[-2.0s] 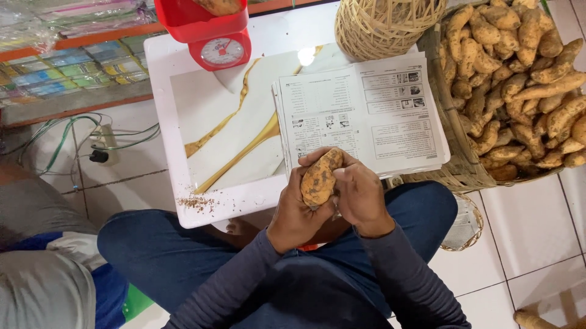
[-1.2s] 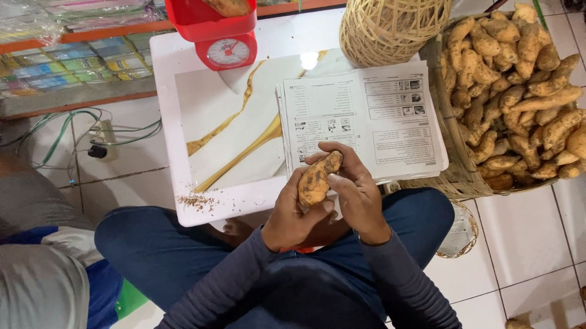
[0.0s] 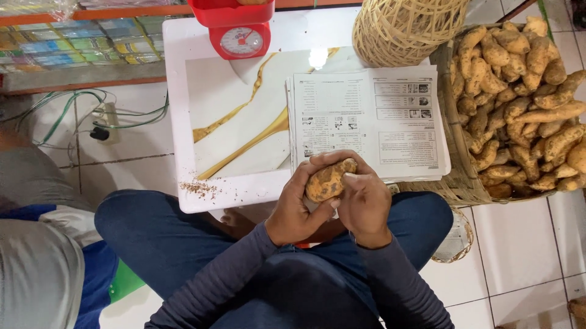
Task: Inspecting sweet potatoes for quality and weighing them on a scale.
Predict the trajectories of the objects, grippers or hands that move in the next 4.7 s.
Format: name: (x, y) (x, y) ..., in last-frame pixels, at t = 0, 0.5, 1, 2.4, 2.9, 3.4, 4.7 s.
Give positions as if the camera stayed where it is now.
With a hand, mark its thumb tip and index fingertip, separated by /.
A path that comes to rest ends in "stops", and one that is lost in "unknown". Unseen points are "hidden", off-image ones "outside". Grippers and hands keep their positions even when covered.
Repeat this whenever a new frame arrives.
dirt-speckled sweet potato: (328, 181) (332, 184) (326, 173) (321, 171) (324, 174) (328, 178) (334, 185)
left hand: (342, 199)/(334, 164) (344, 202)/(331, 170) (339, 191)/(322, 160) (338, 193)/(316, 159) (342, 197)/(323, 160) (344, 200)/(330, 165) (351, 209)/(338, 166)
right hand: (347, 177)/(329, 155) (354, 176)/(331, 158) (349, 170)/(322, 146) (334, 171)/(316, 142) (341, 167)/(320, 144) (348, 169)/(328, 152) (360, 171)/(325, 167)

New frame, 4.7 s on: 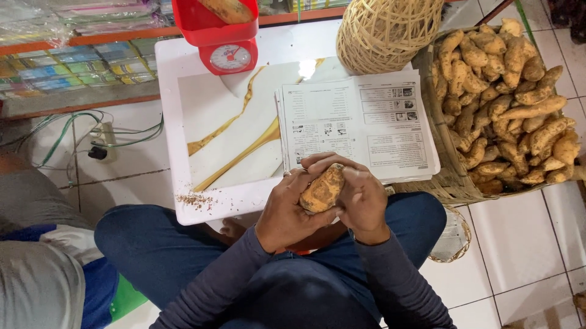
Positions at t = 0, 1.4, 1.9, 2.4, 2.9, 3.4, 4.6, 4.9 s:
dirt-speckled sweet potato: (322, 189) (315, 186) (317, 185) (316, 178) stops
left hand: (341, 211)/(325, 171) (329, 205)/(315, 169) (334, 210)/(323, 168) (324, 201)/(323, 166) (321, 203)/(323, 171) (316, 201)/(321, 172) (301, 187)/(313, 162) (301, 186)/(316, 164)
right hand: (345, 174)/(312, 172) (331, 182)/(305, 163) (337, 166)/(305, 159) (314, 180)/(307, 156) (332, 191)/(307, 158) (329, 200)/(305, 161) (321, 197)/(301, 153) (326, 190)/(305, 155)

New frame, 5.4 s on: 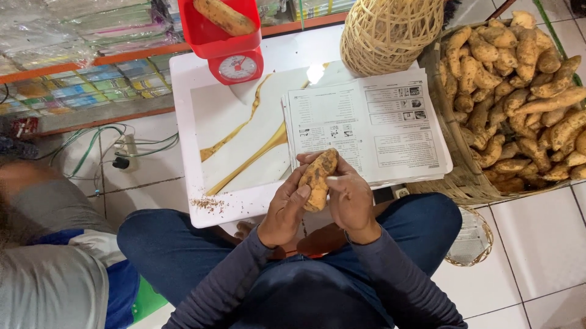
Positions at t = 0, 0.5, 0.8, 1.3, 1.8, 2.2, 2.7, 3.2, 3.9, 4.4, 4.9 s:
dirt-speckled sweet potato: (316, 179) (313, 181) (311, 181) (310, 181) (306, 184) (308, 185) (304, 189) (307, 199) (297, 170) (306, 179) (322, 176)
left hand: (305, 185)/(315, 160) (304, 187)/(312, 161) (296, 180)/(315, 166) (296, 180)/(315, 169) (287, 173)/(313, 162) (291, 170)/(315, 164) (285, 177)/(308, 173) (291, 179)/(313, 174) (290, 170)/(293, 142) (302, 174)/(320, 166) (314, 190)/(331, 158)
right hand: (326, 183)/(308, 158) (318, 187)/(306, 158) (313, 189)/(300, 164) (314, 192)/(301, 158) (316, 180)/(299, 163) (315, 181)/(302, 156) (308, 168)/(307, 161) (337, 153)/(313, 169) (309, 201)/(322, 189) (331, 178)/(334, 145) (330, 182)/(338, 137)

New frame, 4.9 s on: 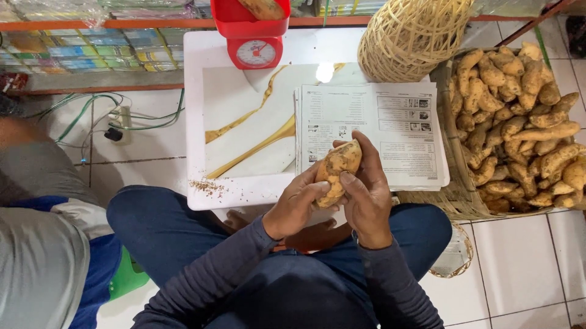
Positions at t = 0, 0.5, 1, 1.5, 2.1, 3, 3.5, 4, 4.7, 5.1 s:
left hand: (327, 184)/(346, 155) (330, 170)/(340, 162) (323, 176)/(337, 152) (321, 187)/(332, 152) (322, 204)/(333, 153) (319, 173)/(337, 154) (320, 186)/(332, 150) (321, 195)/(333, 148) (318, 205)/(334, 152) (317, 197)/(334, 152)
right hand: (346, 178)/(357, 135) (335, 185)/(356, 144) (332, 195)/(339, 142) (332, 197)/(335, 146) (338, 184)/(336, 147) (332, 192)/(335, 145) (326, 200)/(338, 144) (327, 201)/(336, 144) (340, 183)/(334, 145) (339, 179)/(334, 147)

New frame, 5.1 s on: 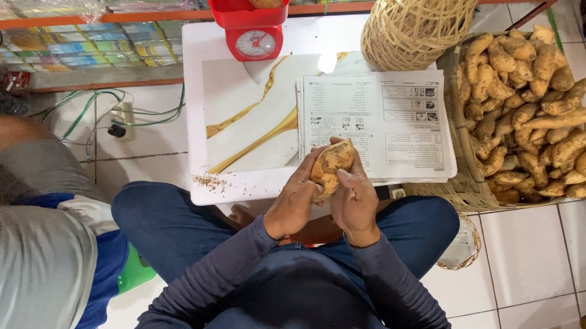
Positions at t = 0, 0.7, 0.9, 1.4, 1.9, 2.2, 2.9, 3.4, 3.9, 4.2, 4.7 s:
dirt-speckled sweet potato: (331, 168) (332, 169) (333, 169) (332, 167) (339, 163) (345, 165) (359, 168) (356, 168) (360, 174) stops
left hand: (320, 191)/(337, 146) (324, 190)/(337, 145) (323, 166)/(341, 146) (318, 161)/(336, 140) (325, 175)/(340, 142) (334, 182)/(350, 147) (351, 201)/(369, 159) (357, 202)/(359, 147) (363, 206)/(368, 168) (370, 207)/(373, 161) (366, 209)/(369, 153)
right hand: (342, 173)/(337, 140) (341, 172)/(336, 139) (340, 172)/(335, 139) (336, 186)/(336, 136) (350, 169)/(339, 129) (368, 174)/(356, 127) (379, 167)/(360, 139) (363, 174)/(364, 125) (373, 192)/(359, 137) (379, 186)/(355, 138) (384, 183)/(353, 152)

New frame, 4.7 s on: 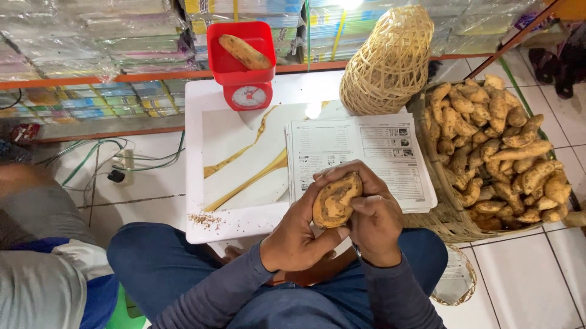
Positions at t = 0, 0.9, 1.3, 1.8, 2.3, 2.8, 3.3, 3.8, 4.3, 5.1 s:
dirt-speckled sweet potato: (336, 200) (337, 195) (336, 189) stops
left hand: (345, 228)/(344, 180) (345, 221)/(345, 178) (346, 221)/(347, 179) (325, 194)/(343, 173) (327, 204)/(344, 173) (328, 200)/(342, 173) (331, 200)/(341, 170) (328, 199)/(339, 173) (326, 198)/(341, 173) (328, 198)/(335, 170)
right hand: (357, 203)/(330, 179) (362, 182)/(331, 169) (355, 200)/(326, 163) (344, 215)/(331, 158) (343, 218)/(332, 169) (343, 204)/(335, 163) (344, 213)/(334, 160) (345, 214)/(331, 160) (346, 202)/(330, 164) (345, 209)/(328, 167)

